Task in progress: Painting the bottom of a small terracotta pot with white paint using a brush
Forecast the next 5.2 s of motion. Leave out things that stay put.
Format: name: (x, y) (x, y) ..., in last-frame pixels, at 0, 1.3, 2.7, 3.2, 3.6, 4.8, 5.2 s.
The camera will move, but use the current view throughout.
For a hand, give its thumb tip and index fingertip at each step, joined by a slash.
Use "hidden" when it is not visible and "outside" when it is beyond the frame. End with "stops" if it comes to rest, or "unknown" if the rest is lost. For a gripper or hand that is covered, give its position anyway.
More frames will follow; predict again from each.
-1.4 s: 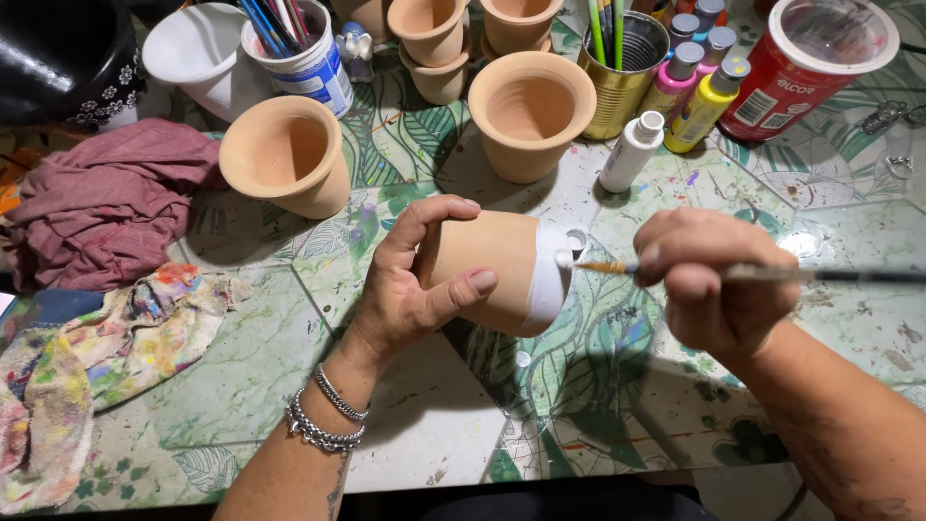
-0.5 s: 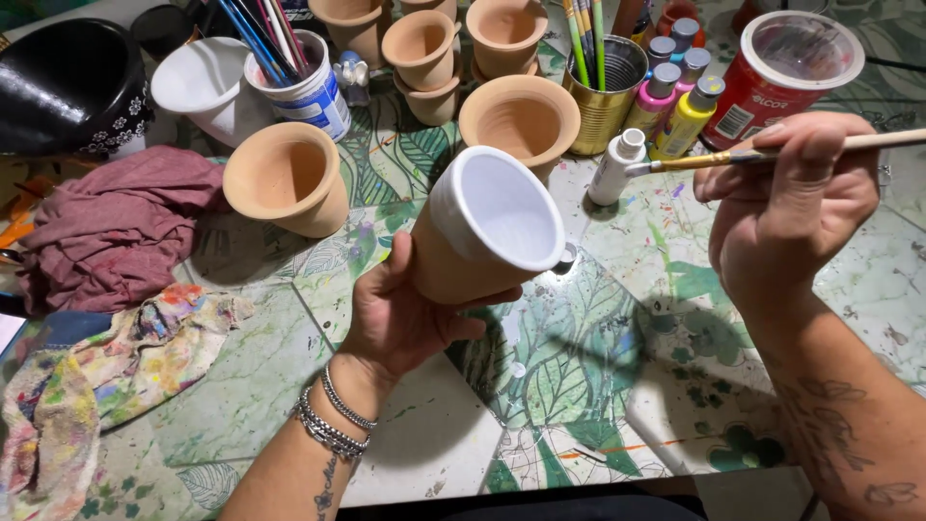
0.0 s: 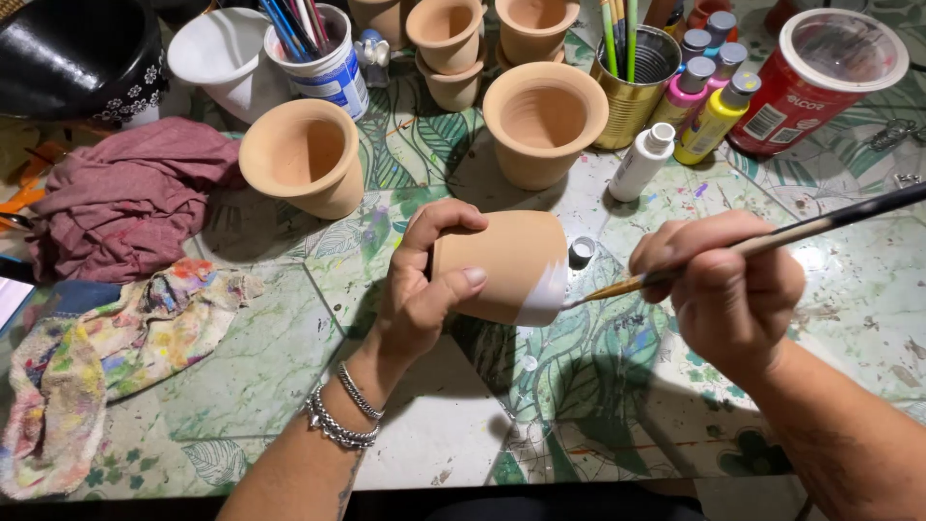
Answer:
terracotta pot partly painted white: (502, 266) (518, 289) (504, 273) (483, 254) (460, 220) (496, 264) (488, 261)
long paintbrush with black and wood handle: (752, 246) (744, 172) (678, 410) (671, 398) (684, 180) (732, 260) (693, 408)
left hand: (472, 282)/(478, 228) (498, 287)/(506, 255) (486, 250)/(483, 227) (438, 212)/(452, 209) (407, 205)/(436, 185) (478, 239)/(464, 218) (465, 230)/(456, 216)
right hand: (717, 264)/(676, 260) (673, 190)/(653, 207) (579, 374)/(580, 343) (598, 407)/(578, 365) (621, 204)/(618, 210) (661, 265)/(648, 258) (601, 387)/(600, 348)

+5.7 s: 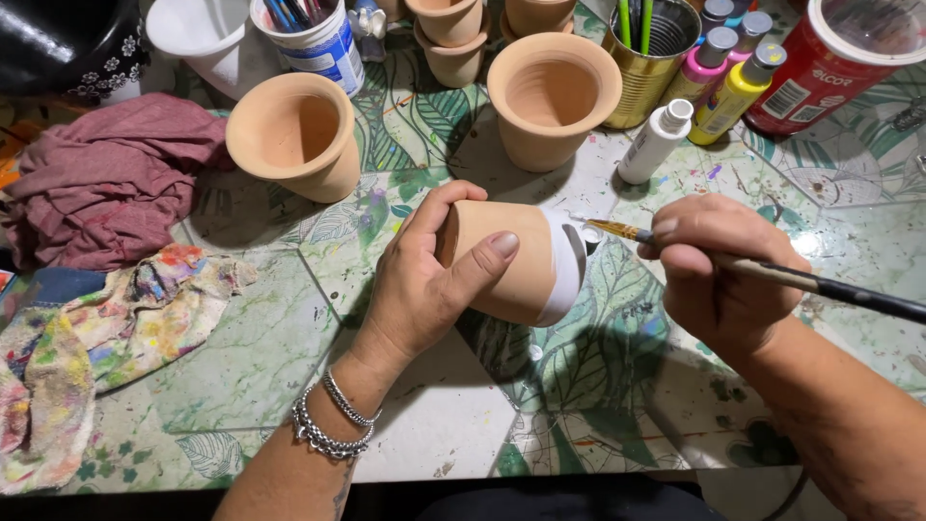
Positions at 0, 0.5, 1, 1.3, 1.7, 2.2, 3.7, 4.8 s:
terracotta pot partly painted white: (511, 262) (517, 261) (524, 262) (536, 261) (547, 272) (531, 248) (509, 226) (497, 212)
long paintbrush with black and wood handle: (760, 271) (755, 274) (738, 410) (768, 256) (777, 177) (748, 352) (669, 409) (895, 90)
left hand: (503, 244)/(486, 205) (515, 263)/(493, 204) (518, 278)/(502, 206) (521, 306)/(521, 224) (524, 332)/(543, 269) (514, 309)/(526, 246) (492, 238)/(467, 184) (402, 180)/(476, 160)
right hand: (677, 252)/(670, 231) (674, 279)/(660, 261) (636, 381)/(620, 332) (694, 274)/(675, 260) (701, 188)/(685, 193) (658, 343)/(631, 302) (589, 387)/(591, 335) (887, 70)/(862, 91)

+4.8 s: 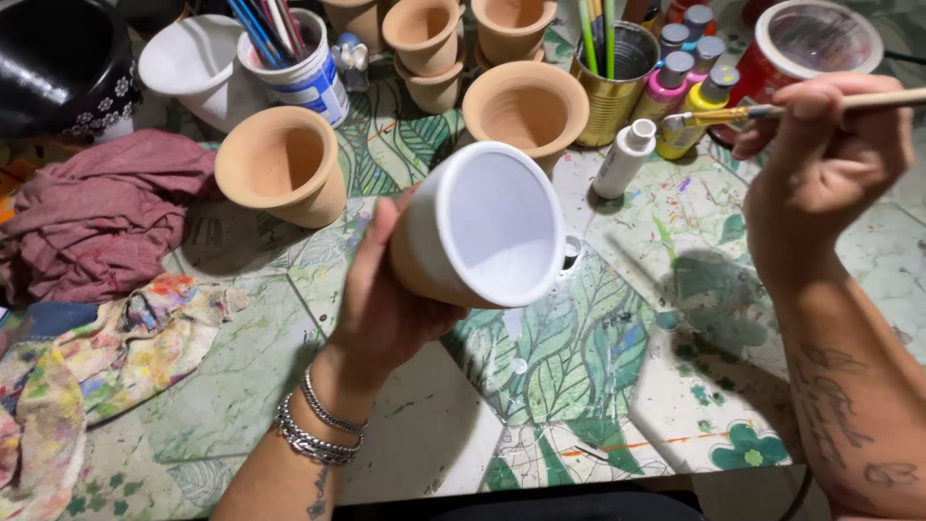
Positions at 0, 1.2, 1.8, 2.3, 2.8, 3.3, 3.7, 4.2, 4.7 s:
terracotta pot partly painted white: (475, 229) (458, 191) (455, 191) (430, 185) (430, 216) (476, 258) (479, 263) (484, 262) (488, 263)
long paintbrush with black and wood handle: (832, 103) (810, 115) (800, 95) (651, 192) (736, 165) (728, 212) (716, 313) (734, 271) (713, 306)
left hand: (382, 202)/(453, 180) (421, 276)/(444, 225) (420, 268)/(441, 223) (366, 226)/(421, 205) (390, 223)/(397, 175) (466, 260)/(440, 200) (464, 251)/(443, 208) (481, 269)/(452, 208) (485, 281)/(457, 205)
right hand: (821, 85)/(805, 104) (725, 111)/(723, 117) (766, 74)/(749, 100) (589, 208)/(590, 215) (670, 171)/(658, 189) (660, 220)/(648, 229) (640, 306)/(619, 284) (643, 272)/(634, 255) (633, 319)/(625, 283)

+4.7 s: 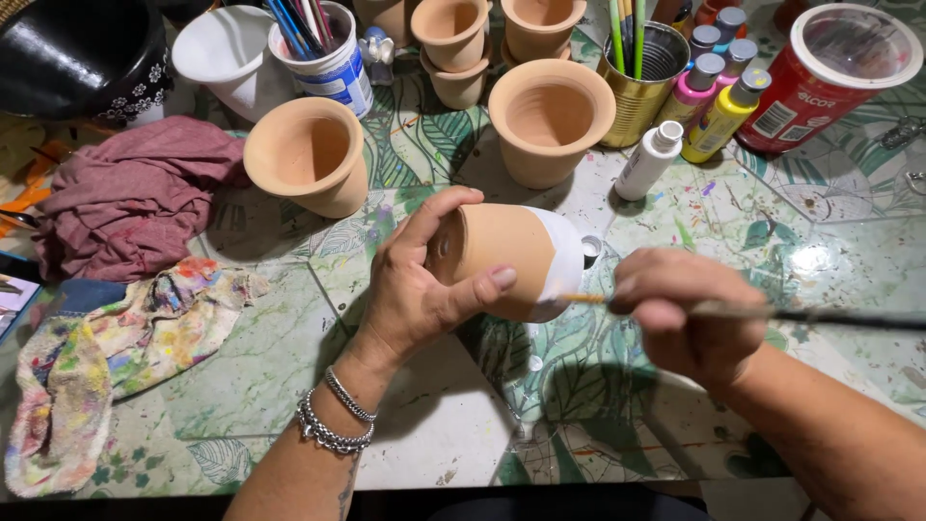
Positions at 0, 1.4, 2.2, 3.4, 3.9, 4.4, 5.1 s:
terracotta pot partly painted white: (508, 260) (520, 257) (552, 295) (533, 268) (518, 255) (497, 231) (535, 257)
long paintbrush with black and wood handle: (738, 311) (722, 411) (774, 233) (777, 203) (745, 346) (663, 416) (773, 251)
left hand: (505, 278)/(479, 202) (518, 296)/(491, 211) (533, 359)/(541, 279) (519, 314)/(504, 226) (507, 278)/(476, 211) (463, 217)/(444, 198) (530, 312)/(505, 226)
right hand: (654, 321)/(648, 284) (606, 398)/(589, 353) (700, 243)/(667, 229) (733, 213)/(700, 213) (666, 337)/(651, 292) (577, 374)/(585, 343) (707, 259)/(681, 241)

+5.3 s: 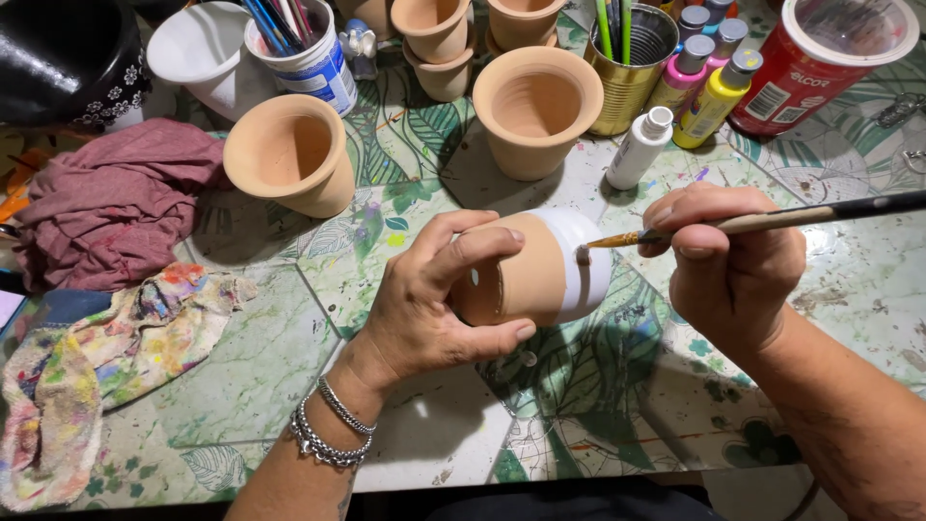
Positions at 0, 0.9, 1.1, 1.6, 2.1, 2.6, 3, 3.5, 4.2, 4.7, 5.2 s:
terracotta pot partly painted white: (532, 269) (461, 208) (431, 171) (437, 161) (493, 238) (481, 236) (505, 261) (489, 248) (487, 245) (498, 256) (494, 257)
long paintbrush with black and wood handle: (767, 220) (751, 194) (678, 172) (659, 183) (786, 197) (703, 394) (758, 195) (711, 384) (685, 401) (737, 298) (707, 382)
left hand: (525, 328)/(512, 243) (407, 225)/(403, 171) (336, 192)/(420, 180) (394, 238)/(424, 191) (468, 259)/(437, 185) (456, 236)/(430, 195) (490, 277)/(464, 207) (460, 233)/(434, 190) (450, 225)/(440, 214) (486, 253)/(455, 218) (489, 262)/(450, 214)
right hand: (696, 235)/(672, 221) (740, 168)/(704, 200) (617, 198)/(612, 202) (603, 198)/(600, 211) (785, 195)/(737, 192) (588, 372)/(580, 328) (702, 196)/(674, 201) (599, 376)/(585, 344) (603, 387)/(599, 333) (651, 293)/(635, 269) (611, 360)/(602, 309)

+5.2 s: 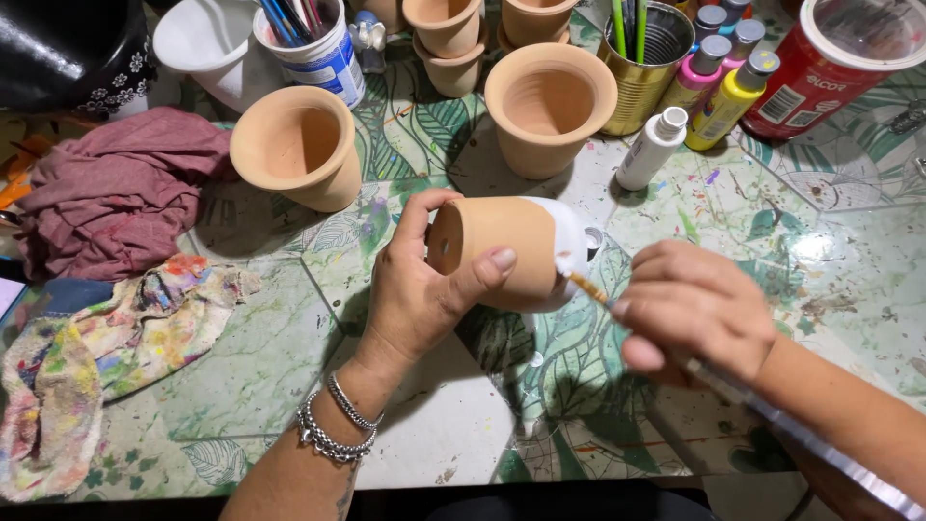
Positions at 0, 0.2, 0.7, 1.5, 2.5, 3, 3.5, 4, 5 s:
terracotta pot partly painted white: (506, 253) (500, 242) (527, 264) (515, 247) (519, 239) (519, 238) (540, 266) (460, 192) (494, 212)
long paintbrush with black and wood handle: (723, 385) (660, 422) (773, 208) (735, 385) (766, 334) (785, 247) (804, 195) (801, 169) (795, 202)
left hand: (502, 258)/(462, 209) (485, 245)/(448, 204) (518, 303)/(494, 209) (506, 287)/(473, 196) (505, 279)/(466, 195) (491, 256)/(465, 197) (513, 304)/(497, 217) (454, 248)/(492, 188) (513, 263)/(434, 185)
right hand: (625, 361)/(616, 309) (577, 401)/(574, 347) (718, 224)/(686, 221) (618, 380)/(592, 337) (687, 325)/(658, 283) (710, 264)/(686, 245) (721, 195)/(698, 191) (737, 174)/(714, 175) (743, 200)/(725, 184)

